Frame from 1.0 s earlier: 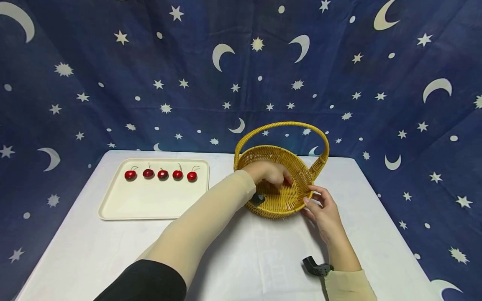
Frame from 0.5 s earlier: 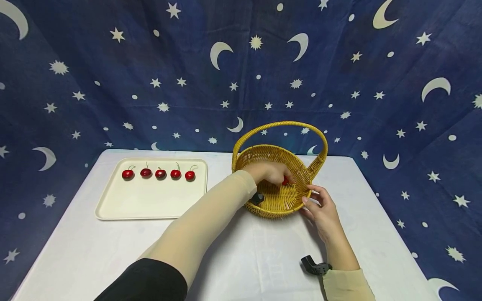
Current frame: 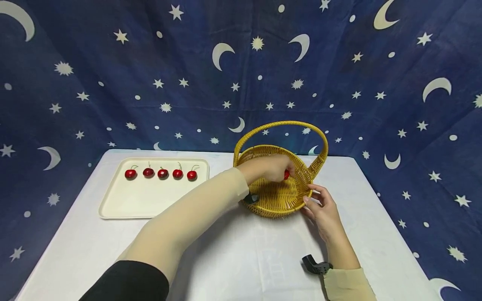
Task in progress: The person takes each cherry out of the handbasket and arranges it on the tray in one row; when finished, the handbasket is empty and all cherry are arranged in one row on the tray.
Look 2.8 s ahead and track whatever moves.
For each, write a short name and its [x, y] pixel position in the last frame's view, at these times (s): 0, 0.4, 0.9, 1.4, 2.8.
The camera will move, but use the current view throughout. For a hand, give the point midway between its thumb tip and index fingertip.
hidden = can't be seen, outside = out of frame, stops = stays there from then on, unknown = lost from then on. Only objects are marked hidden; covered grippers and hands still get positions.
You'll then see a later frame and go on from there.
red cherry: [286, 175] [274, 204] [269, 204] [271, 196] [204, 173]
left hand: [288, 177] [279, 187] [268, 205] [272, 203] [205, 177]

